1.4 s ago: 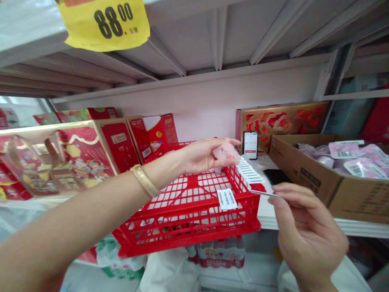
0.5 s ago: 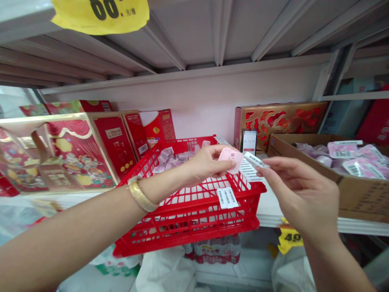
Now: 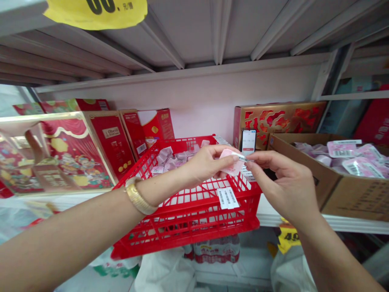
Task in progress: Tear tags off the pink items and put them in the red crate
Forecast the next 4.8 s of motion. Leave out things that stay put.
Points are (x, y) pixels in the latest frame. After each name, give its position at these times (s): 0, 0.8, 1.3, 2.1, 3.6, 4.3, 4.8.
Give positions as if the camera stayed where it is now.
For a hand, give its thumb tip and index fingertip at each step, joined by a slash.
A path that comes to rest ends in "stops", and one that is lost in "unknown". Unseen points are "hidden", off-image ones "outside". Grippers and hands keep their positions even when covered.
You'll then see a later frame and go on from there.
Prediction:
pink jelly cup: (232, 161) (233, 165) (251, 162) hidden hidden hidden hidden
pink jelly cup: hidden hidden hidden hidden (207, 158) (226, 159) (231, 165)
white barcode tag: (238, 156) (239, 159) (258, 156) hidden hidden hidden hidden
white barcode tag: (233, 197) (233, 197) (233, 197) (233, 197) (233, 197) (252, 181) (236, 158)
left hand: (240, 158)/(241, 159) (241, 164)/(244, 165) (258, 162)/(258, 157) (348, 109)/(335, 97) (205, 161)/(211, 157) (230, 165)/(233, 157) (232, 164)/(240, 158)
right hand: (250, 165)/(245, 161) (247, 163)/(246, 165) (266, 161)/(265, 163) (365, 117)/(381, 109) (244, 210)/(240, 205) (258, 196)/(258, 190) (252, 169)/(245, 163)

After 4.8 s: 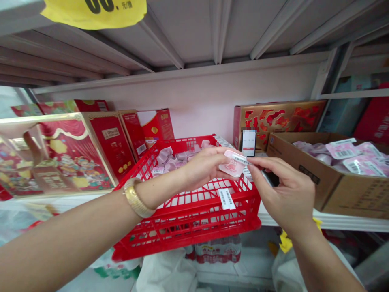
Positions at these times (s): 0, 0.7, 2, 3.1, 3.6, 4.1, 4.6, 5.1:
red plastic crate: (188, 200) (188, 200) (188, 200) (188, 200) (186, 191) (211, 190) (215, 200) (210, 205)
pink jelly cup: (233, 165) (235, 168) (255, 162) hidden hidden hidden hidden hidden
white barcode tag: (237, 157) (237, 159) (259, 156) hidden hidden hidden hidden hidden
left hand: (233, 164)/(242, 158) (238, 166)/(245, 161) (257, 161)/(260, 148) (249, 136)/(251, 117) (160, 217)/(155, 216) (234, 258)/(233, 218) (163, 232)/(174, 218) outside/(195, 277)
right hand: (253, 169)/(247, 163) (247, 164)/(247, 165) (265, 161)/(266, 162) (355, 170)/(349, 162) (258, 219)/(259, 198) (267, 210)/(285, 184) (269, 204)/(284, 180) (270, 196)/(275, 176)

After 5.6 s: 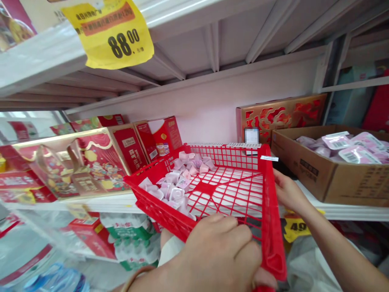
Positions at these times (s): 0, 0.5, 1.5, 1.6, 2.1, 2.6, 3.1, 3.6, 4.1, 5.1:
red plastic crate: (210, 199) (223, 213) (215, 203) stops
pink jelly cup: hidden hidden (190, 191) (190, 189) (208, 173) (211, 171) (214, 170) (213, 169) (212, 166) (248, 137)
white barcode tag: hidden hidden (265, 155) (265, 155) (266, 154) (217, 156) (219, 169) (219, 169) (217, 162) (251, 128)
left hand: outside/(248, 264) (247, 192)/(242, 198) (189, 198)/(191, 194) (189, 194)/(192, 193) (210, 177)/(217, 172) (209, 180)/(218, 173) (215, 178)/(220, 172) (220, 176)/(220, 171) (220, 168)/(220, 163) (241, 141)/(242, 138)
right hand: (265, 180)/(259, 172) (269, 184)/(268, 183) (273, 158)/(271, 155) (272, 158)/(270, 155) (272, 155)/(271, 158) (220, 156)/(222, 155) (217, 167)/(221, 166) (217, 167)/(220, 166) (215, 173)/(222, 168) (255, 137)/(257, 137)

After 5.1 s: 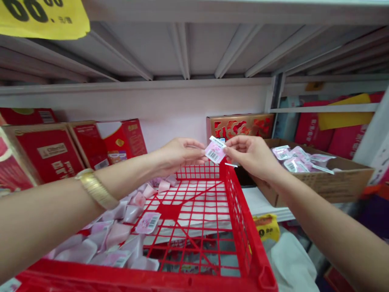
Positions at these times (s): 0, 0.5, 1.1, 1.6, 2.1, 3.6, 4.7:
pink jelly cup: (215, 151) (276, 135) hidden hidden hidden hidden hidden
pink jelly cup: (148, 223) (148, 223) (148, 223) (156, 226) (188, 186) (199, 184) (199, 186)
white barcode tag: (231, 165) (231, 165) (231, 165) (231, 165) (231, 165) (203, 176) (203, 177)
left hand: (208, 155)/(209, 152) (273, 139)/(270, 132) (162, 211)/(170, 204) (148, 241)/(163, 225) (188, 197)/(195, 189) (204, 183)/(208, 179) (204, 179)/(208, 182)
right hand: (222, 151)/(223, 151) (287, 129)/(286, 130) (247, 160)/(246, 160) (242, 164)/(241, 166) (236, 166)/(234, 168) (205, 178)/(207, 179) (207, 178)/(211, 184)

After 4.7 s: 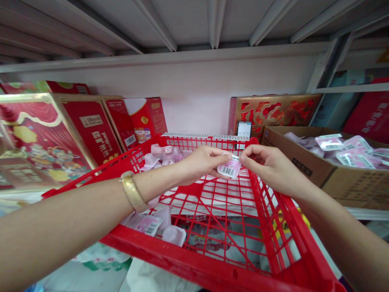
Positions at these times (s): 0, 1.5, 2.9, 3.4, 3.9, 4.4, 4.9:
red plastic crate: (201, 213) (201, 213) (192, 225) (162, 204) (152, 201) (155, 199) (176, 195)
right hand: (239, 158)/(242, 166) (364, 116)/(367, 108) (268, 236)/(272, 210) outside/(227, 270) unknown

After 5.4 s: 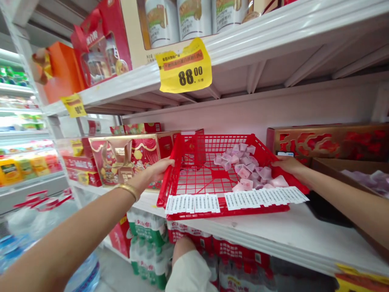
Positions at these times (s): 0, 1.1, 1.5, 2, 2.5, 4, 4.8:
red plastic crate: (226, 174) (222, 160) (221, 156) (221, 152) stops
pink jelly cup: hidden hidden hidden hidden hidden (254, 160) (263, 169)
left hand: (174, 169)/(177, 162) (182, 156)/(183, 147) (182, 154)/(182, 146) (181, 154)/(181, 147) (183, 152)/(182, 148) (254, 158)/(253, 154) (266, 169)/(263, 164)
right hand: (271, 165)/(265, 160) (262, 155)/(259, 149) (260, 154)/(259, 146) (259, 154)/(258, 146) (258, 154)/(259, 147) (271, 164)/(268, 164) (267, 164)/(266, 163)

